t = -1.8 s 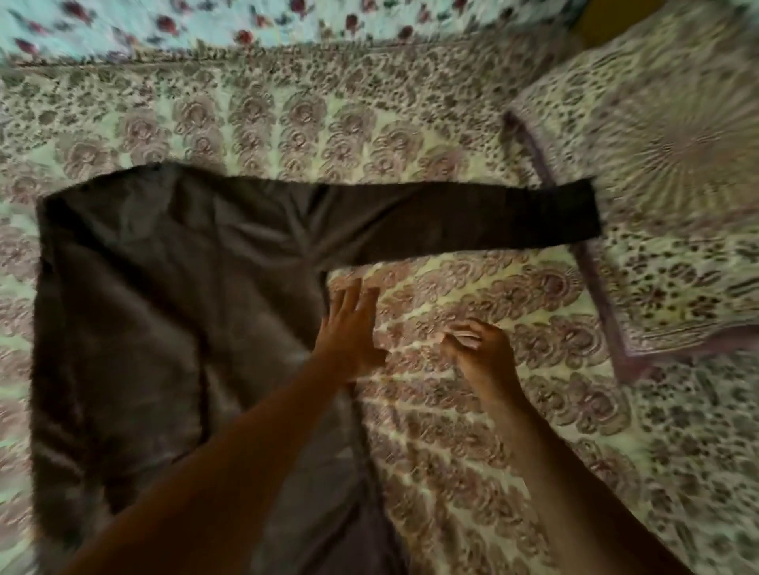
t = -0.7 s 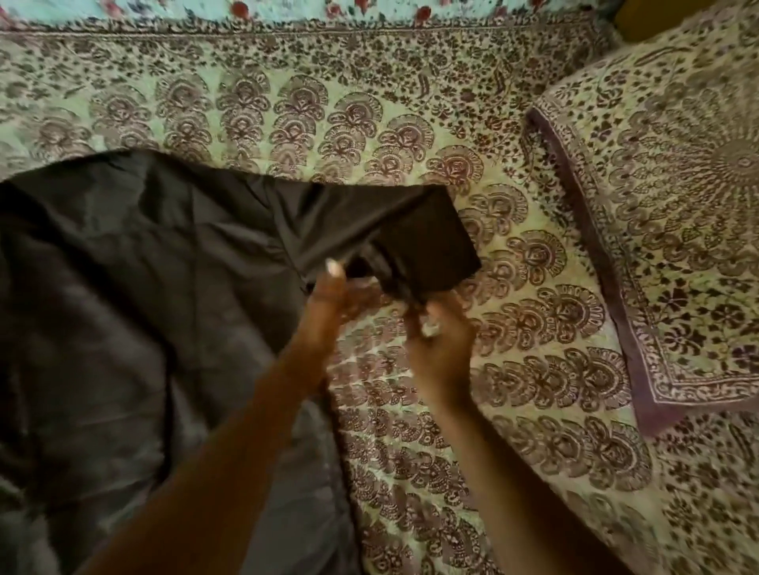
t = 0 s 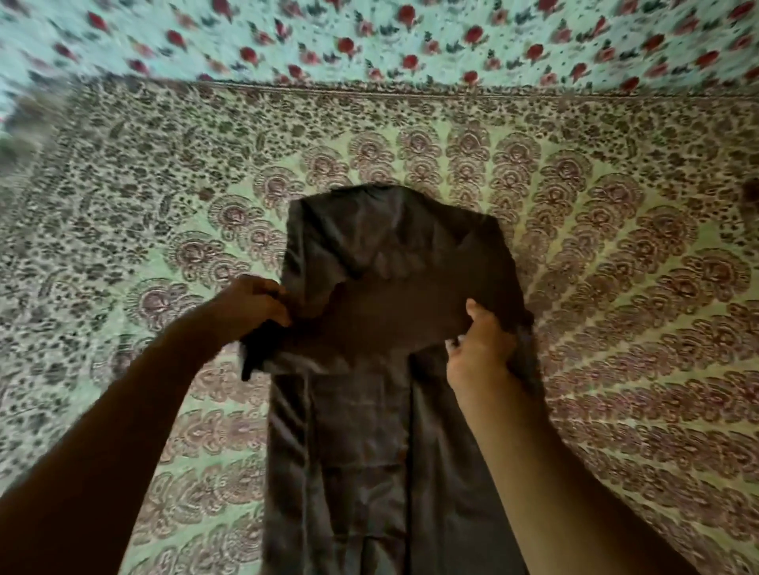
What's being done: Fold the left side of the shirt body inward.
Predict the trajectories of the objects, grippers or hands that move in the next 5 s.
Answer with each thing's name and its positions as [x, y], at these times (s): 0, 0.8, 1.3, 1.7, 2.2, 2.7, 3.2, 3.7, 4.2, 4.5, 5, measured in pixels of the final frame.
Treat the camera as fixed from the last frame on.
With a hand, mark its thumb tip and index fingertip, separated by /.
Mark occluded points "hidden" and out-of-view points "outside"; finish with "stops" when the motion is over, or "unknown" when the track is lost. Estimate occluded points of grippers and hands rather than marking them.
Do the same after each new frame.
dark brown long-sleeved shirt: [397, 409] [377, 385] [397, 375] [390, 374] [387, 401] [390, 413] [386, 419] [382, 422] [381, 418] [379, 417] [383, 423]
left hand: [286, 332]/[297, 317] [401, 290]/[403, 252] [454, 263]/[455, 245] [470, 362]/[464, 340] outside outside outside outside outside outside/[471, 553] outside/[471, 508]
right hand: [466, 301]/[490, 319] [419, 367]/[426, 365] [478, 439]/[500, 415] [476, 470]/[497, 447] outside outside outside outside outside outside outside

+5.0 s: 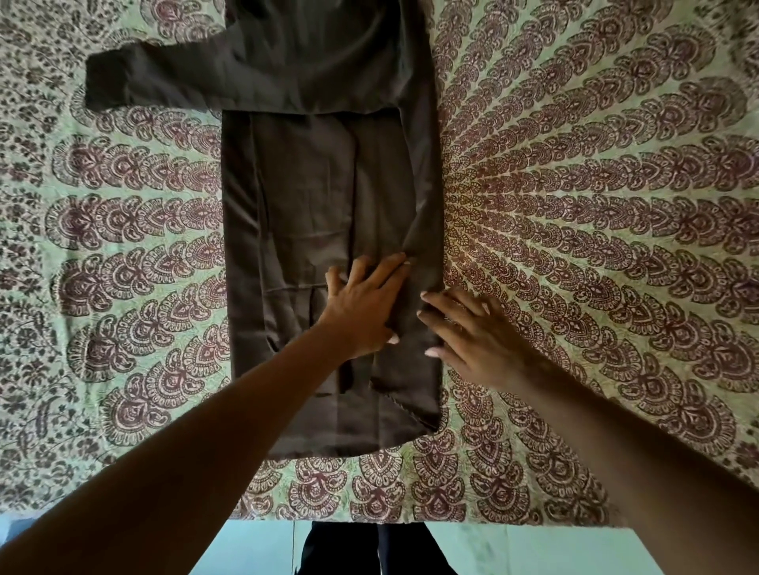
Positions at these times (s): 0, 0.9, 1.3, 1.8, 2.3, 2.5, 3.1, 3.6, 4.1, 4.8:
dark brown long-sleeved shirt: [334, 207] [330, 199] [330, 189] [334, 195] [335, 192] [333, 192] [336, 183] [328, 171] [329, 171] [335, 187]
left hand: [399, 341]/[405, 257] [415, 155]/[397, 151] [389, 156]/[403, 151] [402, 269]/[414, 240] [404, 331]/[406, 227] [409, 260]/[388, 197] [274, 70]/[258, 44] [174, 81]/[159, 68] [300, 22]/[252, 7] [387, 279]/[392, 221]
right hand: [430, 351]/[427, 314] [427, 239]/[438, 218] [432, 249]/[422, 232] [429, 302]/[432, 290] [414, 310]/[422, 272] [435, 220]/[421, 203] [408, 145]/[411, 131] [405, 145]/[406, 125] [399, 134]/[395, 124] [441, 204]/[438, 197]

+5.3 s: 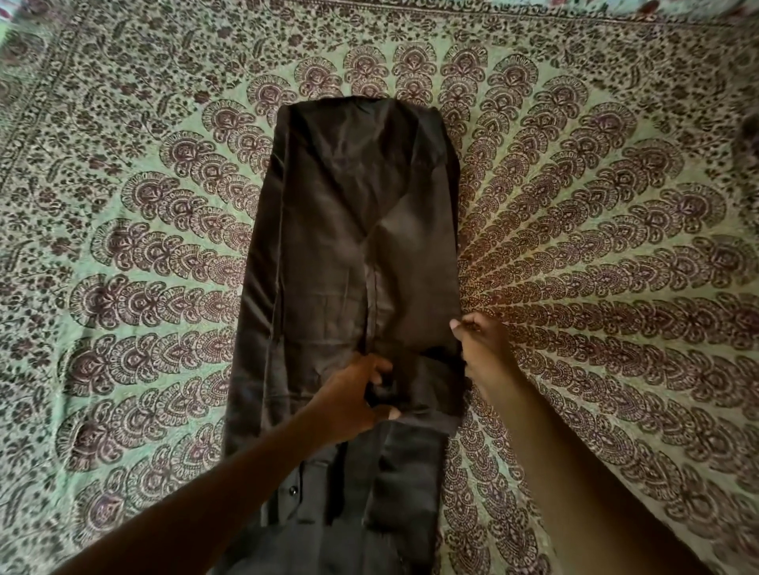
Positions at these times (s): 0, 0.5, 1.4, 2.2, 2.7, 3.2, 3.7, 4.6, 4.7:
dark brown long-sleeved shirt: [350, 314] [348, 311] [345, 305] [346, 302] [349, 279] [355, 263] [354, 264] [350, 257] [351, 258]
left hand: [398, 414]/[391, 368] [410, 405]/[410, 385] [357, 479]/[376, 482] [387, 366]/[390, 339] [413, 245]/[400, 177] [413, 245]/[399, 175] [437, 182]/[423, 168] [445, 137]/[433, 148] [458, 133]/[435, 141]
right hand: [443, 320]/[449, 331] [427, 350]/[426, 347] [426, 354]/[429, 353] [428, 306]/[451, 289] [413, 171]/[430, 137] [463, 135]/[462, 134] [448, 137]/[449, 149] [415, 277]/[411, 260] [413, 281]/[409, 264]

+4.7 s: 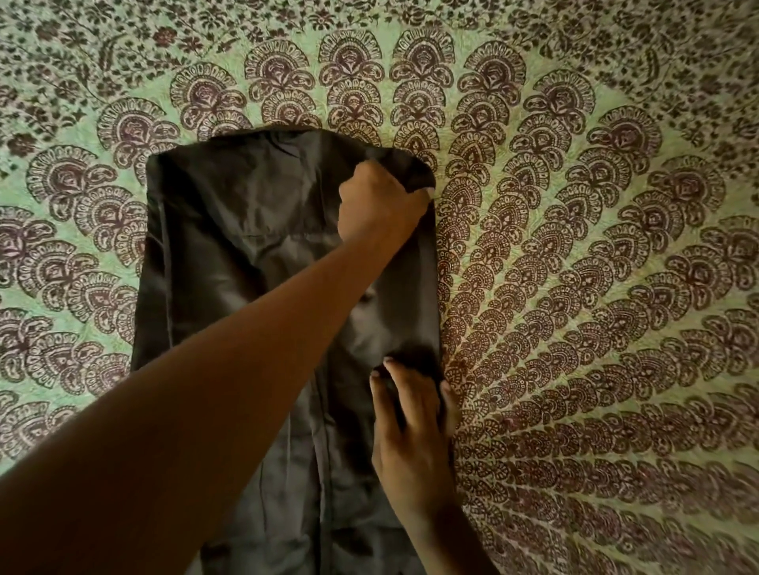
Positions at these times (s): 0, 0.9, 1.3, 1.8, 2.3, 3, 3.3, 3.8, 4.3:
dark brown long-sleeved shirt: [291, 397] [292, 416] [292, 441] [292, 463] [292, 496] [291, 525] [287, 537] [281, 556] outside
left hand: [429, 182]/[396, 191] [418, 256]/[379, 227] [395, 311]/[346, 274] [372, 332]/[329, 305] [353, 399]/[348, 355] outside outside outside outside
right hand: [387, 408]/[378, 381] [374, 405]/[379, 372] [382, 494]/[390, 450] [366, 534]/[383, 472] [394, 571]/[392, 543] outside outside outside outside

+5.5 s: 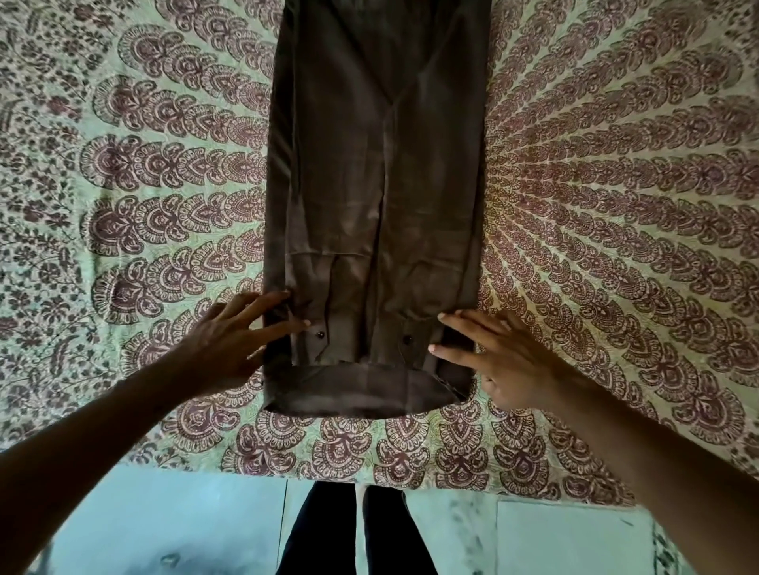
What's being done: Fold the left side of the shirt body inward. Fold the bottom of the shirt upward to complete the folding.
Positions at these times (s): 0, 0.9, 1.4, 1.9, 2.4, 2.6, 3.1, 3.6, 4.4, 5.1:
dark brown long-sleeved shirt: [376, 184] [378, 110] [382, 105] [381, 100] [382, 96] [381, 94] outside outside [390, 11] outside
left hand: [255, 359]/[302, 320] [296, 170]/[294, 169] [304, 140]/[290, 143] [350, 172]/[336, 131] [315, 261]/[319, 221] [293, 220]/[304, 210] outside outside outside outside
right hand: [494, 384]/[436, 343] [461, 147]/[467, 190] [453, 146]/[461, 141] [385, 195]/[395, 149] [432, 263]/[429, 218] [458, 253]/[448, 224] outside outside [395, 9]/outside outside

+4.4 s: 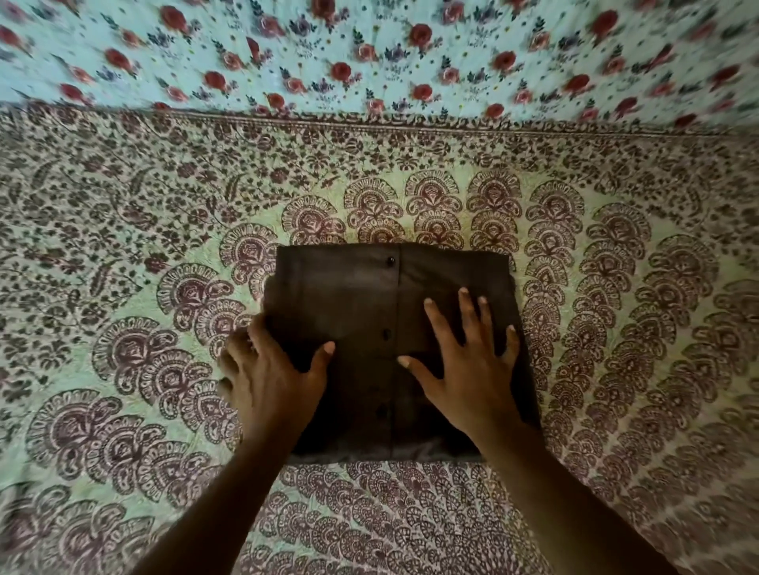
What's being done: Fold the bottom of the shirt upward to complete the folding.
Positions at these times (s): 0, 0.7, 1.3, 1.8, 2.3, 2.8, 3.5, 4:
dark brown long-sleeved shirt: [397, 350] [417, 366] hidden hidden hidden outside outside outside
left hand: [330, 344]/[263, 314] [319, 450]/[338, 411] outside unknown
right hand: [404, 352]/[431, 302] [369, 360]/[367, 349] unknown

